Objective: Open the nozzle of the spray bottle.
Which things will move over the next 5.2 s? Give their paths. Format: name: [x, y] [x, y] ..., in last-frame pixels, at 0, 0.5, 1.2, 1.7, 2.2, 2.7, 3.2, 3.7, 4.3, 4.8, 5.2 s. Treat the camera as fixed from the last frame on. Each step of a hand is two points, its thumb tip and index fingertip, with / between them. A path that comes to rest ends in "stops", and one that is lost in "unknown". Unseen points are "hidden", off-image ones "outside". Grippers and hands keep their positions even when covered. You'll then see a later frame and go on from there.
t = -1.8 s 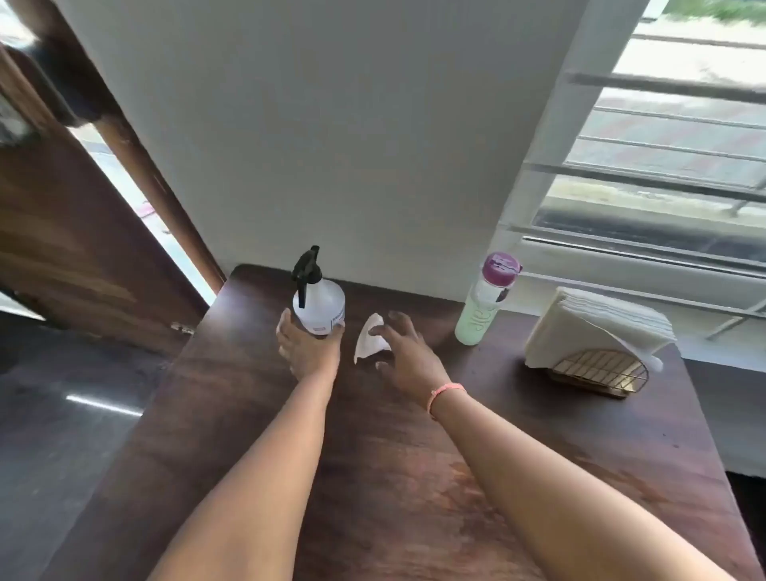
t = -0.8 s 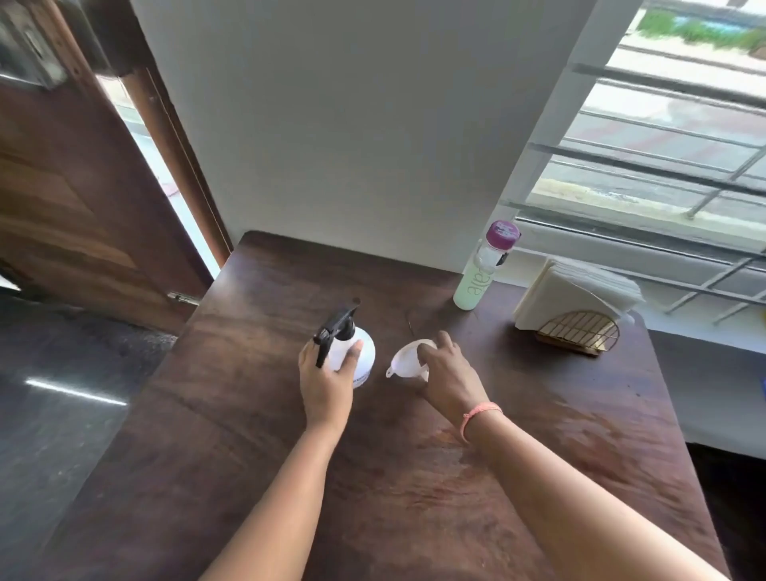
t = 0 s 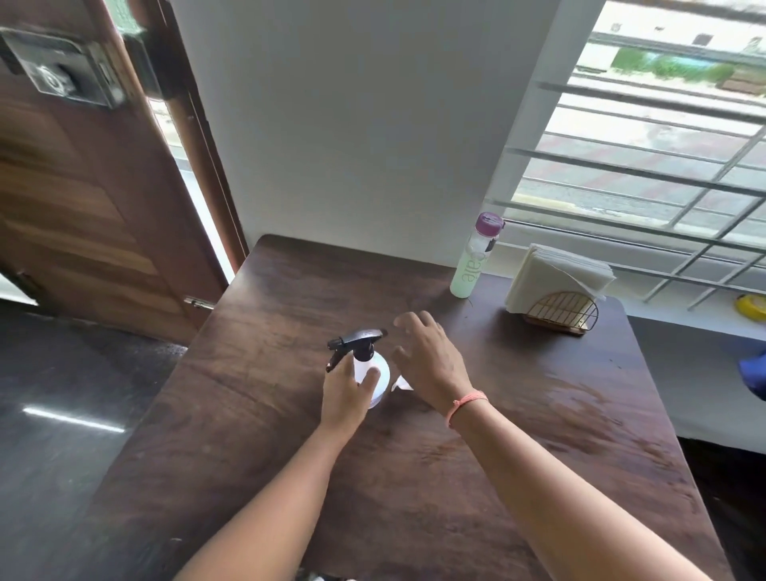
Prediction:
white spray bottle: [372, 376] [369, 388] [361, 387] [354, 367] [349, 360] [361, 338] [362, 317] [362, 328] [361, 354] stops
black spray nozzle with tube: [357, 344] [352, 343] [349, 344] [399, 304] [388, 286] [414, 274] [428, 266] [415, 248] [373, 293] [375, 250] [374, 233]
left hand: [376, 364]/[369, 358] [378, 363]/[365, 358] [380, 375]/[375, 368] [356, 352]/[337, 330] [321, 335]/[367, 366] [341, 314]/[377, 341] [344, 312]/[363, 324] [339, 313]/[374, 341] [374, 355]/[356, 329] [377, 348]/[350, 325] [372, 348]/[352, 325]
right hand: [400, 348]/[397, 324] [358, 358]/[360, 342] [369, 354]/[366, 348] [388, 321]/[397, 322] [381, 307]/[388, 306] [402, 279]/[403, 288] [407, 263]/[417, 275] [400, 255]/[406, 261] [360, 312]/[372, 305] [372, 265]/[373, 263] [372, 247]/[374, 242]

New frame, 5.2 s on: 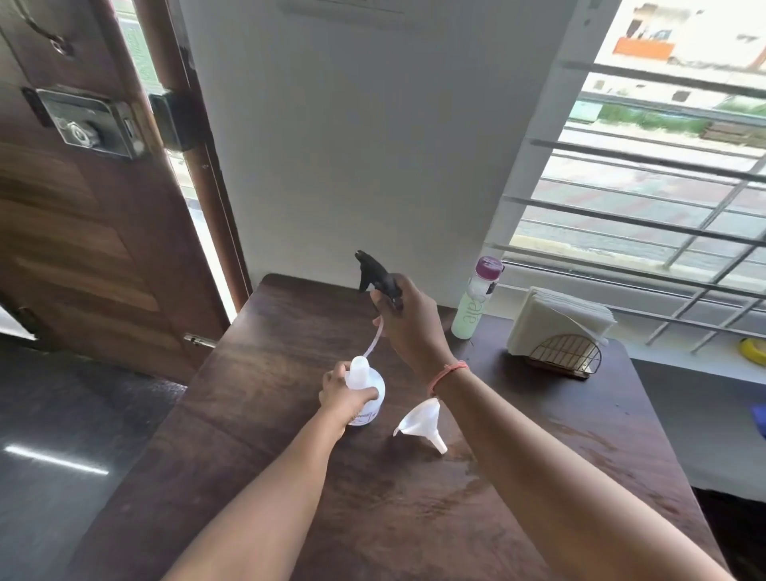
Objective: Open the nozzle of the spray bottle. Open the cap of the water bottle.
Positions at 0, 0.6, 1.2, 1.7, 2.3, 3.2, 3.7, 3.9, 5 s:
black spray nozzle with tube: [378, 279] [407, 269] [437, 275] [449, 277] [479, 276] [466, 270] [422, 359] [429, 371] [441, 395]
clear water bottle: [473, 305] [473, 305] [473, 305] [473, 305] [473, 305] [473, 305] [473, 305] [473, 305] [506, 286]
left hand: [373, 392]/[354, 367] [374, 392]/[355, 369] [374, 394]/[353, 369] [374, 392]/[351, 366] [377, 396]/[355, 369] [376, 400]/[356, 367] [358, 336]/[350, 328] [373, 313]/[368, 304] [502, 296]/[482, 275]
right hand: [376, 292]/[378, 287] [403, 281]/[403, 285] [433, 286]/[432, 289] [443, 286]/[444, 285] [473, 278]/[464, 284] [465, 281]/[465, 280] [424, 357]/[429, 354] [433, 367]/[441, 370] [471, 305]/[482, 290]

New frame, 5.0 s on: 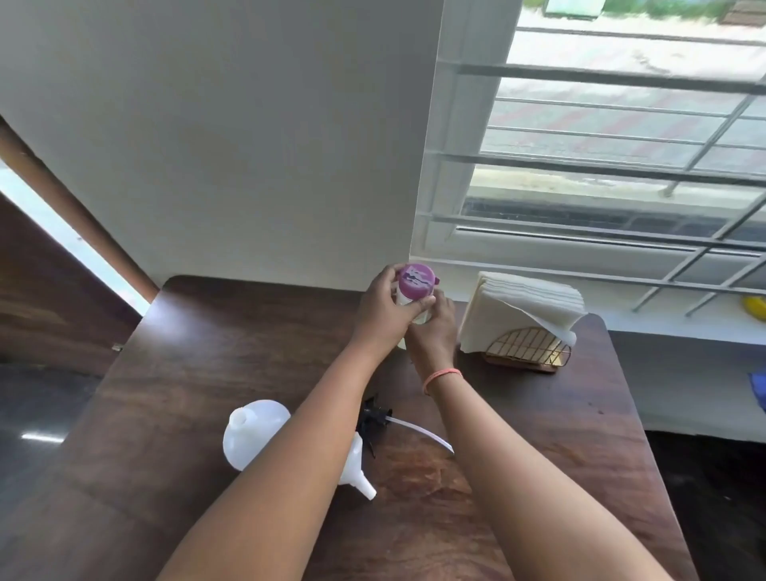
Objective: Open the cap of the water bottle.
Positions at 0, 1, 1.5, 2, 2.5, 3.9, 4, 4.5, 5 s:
white funnel: [356, 468] [356, 468] [356, 468] [356, 468] [356, 468] [356, 468] [356, 468] [356, 468] [359, 449]
clear water bottle: [412, 313] outside outside outside outside outside outside outside outside
purple bottle cap: [415, 281] outside outside [474, 564] [471, 548] [356, 575] [364, 566] [434, 524] [437, 511]
left hand: [434, 300]/[411, 271] [497, 547]/[500, 526] [521, 579]/[516, 557] [440, 539]/[434, 543] [377, 552]/[391, 570] [379, 577]/[344, 542] [392, 573]/[358, 533] [443, 537]/[429, 490] [394, 477]/[382, 451]
right hand: [402, 308]/[417, 285] [425, 528]/[427, 510] [427, 551]/[438, 541] [416, 567]/[427, 513] [427, 577]/[428, 518] outside/[445, 560] outside/[445, 558] [465, 521]/[490, 487] [439, 472]/[483, 443]

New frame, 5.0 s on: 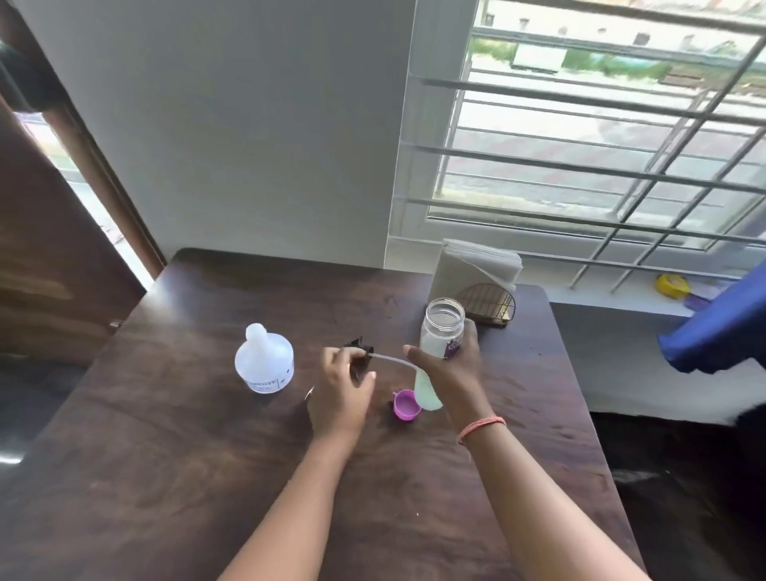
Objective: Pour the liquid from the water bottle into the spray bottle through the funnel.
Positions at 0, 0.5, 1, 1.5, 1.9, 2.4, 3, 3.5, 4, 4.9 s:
white funnel: [340, 365] [346, 342] [234, 286] [237, 293] [243, 311] [254, 313] [257, 306] stops
clear water bottle: [437, 352] [410, 331] [341, 303] [324, 311] [307, 333] [312, 330] [336, 316] [337, 310] [341, 302] [342, 299]
left hand: [373, 374]/[363, 355] [346, 345]/[337, 354] [249, 286]/[219, 301] [250, 298]/[226, 307] [260, 328]/[244, 324] [230, 296]/[247, 304] [217, 281]/[250, 290] [222, 284]/[253, 290] stops
right hand: [405, 349]/[437, 328] [381, 312]/[421, 309] [312, 284]/[348, 273] [291, 296]/[331, 283] [277, 327]/[310, 303] [293, 337]/[307, 307] [312, 322]/[311, 287] [314, 312]/[301, 283] [316, 297]/[305, 276] [317, 294]/[307, 272]

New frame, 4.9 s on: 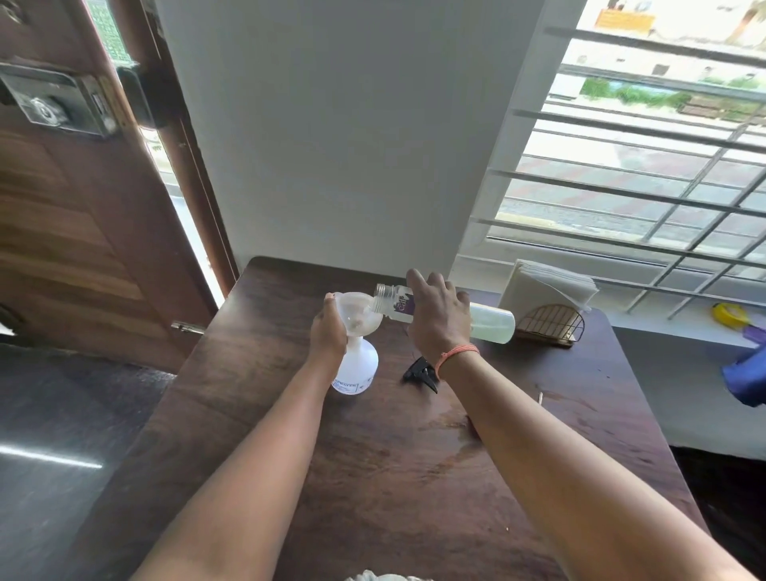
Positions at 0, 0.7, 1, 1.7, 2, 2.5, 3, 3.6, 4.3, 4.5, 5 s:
left hand: [331, 294]/[346, 303] [330, 294]/[350, 306] [330, 295]/[350, 306] [330, 296]/[348, 307] [330, 295]/[345, 305] [330, 295]/[348, 306] [324, 292]/[345, 299] [336, 296]/[357, 315] stops

